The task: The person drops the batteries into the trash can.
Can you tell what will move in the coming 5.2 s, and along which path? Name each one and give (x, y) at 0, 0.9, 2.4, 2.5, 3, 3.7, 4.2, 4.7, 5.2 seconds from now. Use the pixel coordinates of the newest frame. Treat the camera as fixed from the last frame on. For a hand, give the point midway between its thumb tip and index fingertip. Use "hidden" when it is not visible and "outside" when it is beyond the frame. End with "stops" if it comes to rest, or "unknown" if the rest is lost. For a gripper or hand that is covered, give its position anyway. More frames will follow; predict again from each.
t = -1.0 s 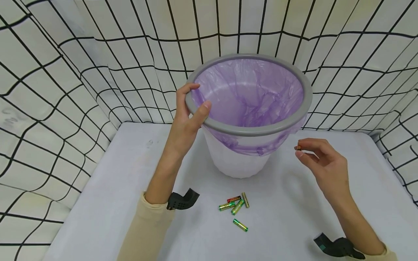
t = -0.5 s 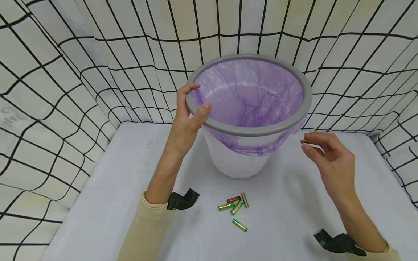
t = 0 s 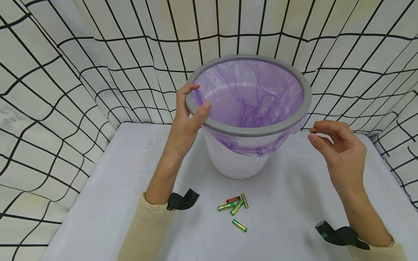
small red battery: (313, 130) (321, 117) (304, 92) (302, 91) hidden hidden hidden hidden hidden
right hand: (303, 133) (311, 119) (296, 95) (295, 94) (295, 98) (306, 121) (295, 142) (275, 162) (259, 173)

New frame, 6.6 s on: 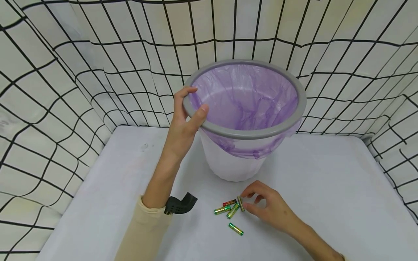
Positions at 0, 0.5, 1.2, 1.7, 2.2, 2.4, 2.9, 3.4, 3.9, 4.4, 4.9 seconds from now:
green and gold battery: (233, 211) (233, 211) (233, 210) (232, 212) (234, 207) (237, 204) (244, 197) (251, 192) (260, 187) (270, 179) (279, 171)
right hand: (234, 201) (229, 209) (226, 211) (226, 213) (228, 209) (230, 206) (239, 199) (245, 195) (253, 190) (263, 183) (273, 175)

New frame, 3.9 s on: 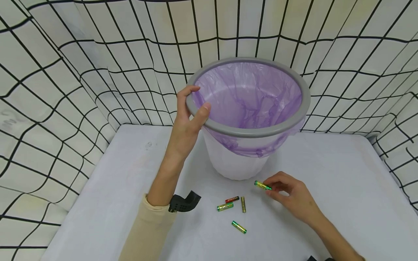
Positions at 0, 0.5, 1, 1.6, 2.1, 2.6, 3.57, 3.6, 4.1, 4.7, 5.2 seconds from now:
green and gold battery: (263, 186) (273, 178) (283, 170) (297, 156) (306, 150) (310, 142) (316, 123) (316, 122) (318, 113) (314, 101) (306, 94)
right hand: (256, 188) (267, 182) (276, 173) (291, 160) (300, 154) (305, 147) (311, 130) (311, 129) (314, 120) (310, 108) (304, 99)

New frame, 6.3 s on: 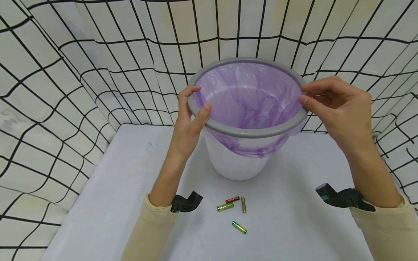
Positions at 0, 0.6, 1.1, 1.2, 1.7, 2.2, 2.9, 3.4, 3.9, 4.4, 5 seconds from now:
right hand: (294, 96) (303, 106) (305, 122) (304, 126) (297, 143) (286, 155) (274, 165) (263, 177) (255, 186) (246, 194) (236, 201)

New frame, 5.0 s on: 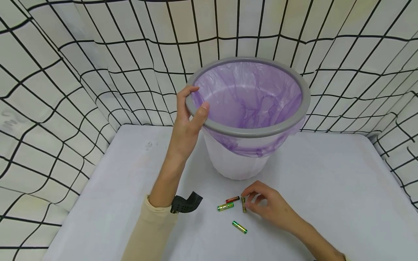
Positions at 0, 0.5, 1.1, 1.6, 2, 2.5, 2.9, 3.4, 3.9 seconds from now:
green and gold battery: (226, 207) (226, 207) (226, 207) (226, 208) (227, 207) (228, 204) (234, 199) (241, 193) (249, 190)
right hand: (236, 200) (228, 204) (223, 207) (220, 208) (219, 209) (221, 205) (227, 201) (235, 196) (243, 192)

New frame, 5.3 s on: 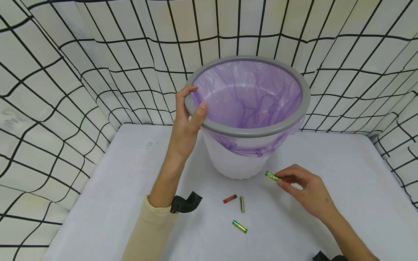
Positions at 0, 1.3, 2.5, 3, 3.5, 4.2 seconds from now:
green and gold battery: (274, 177) (298, 157) (314, 140) (319, 133) (326, 126) (327, 112)
right hand: (268, 180) (294, 161) (309, 146) (314, 139) (320, 130) (321, 119)

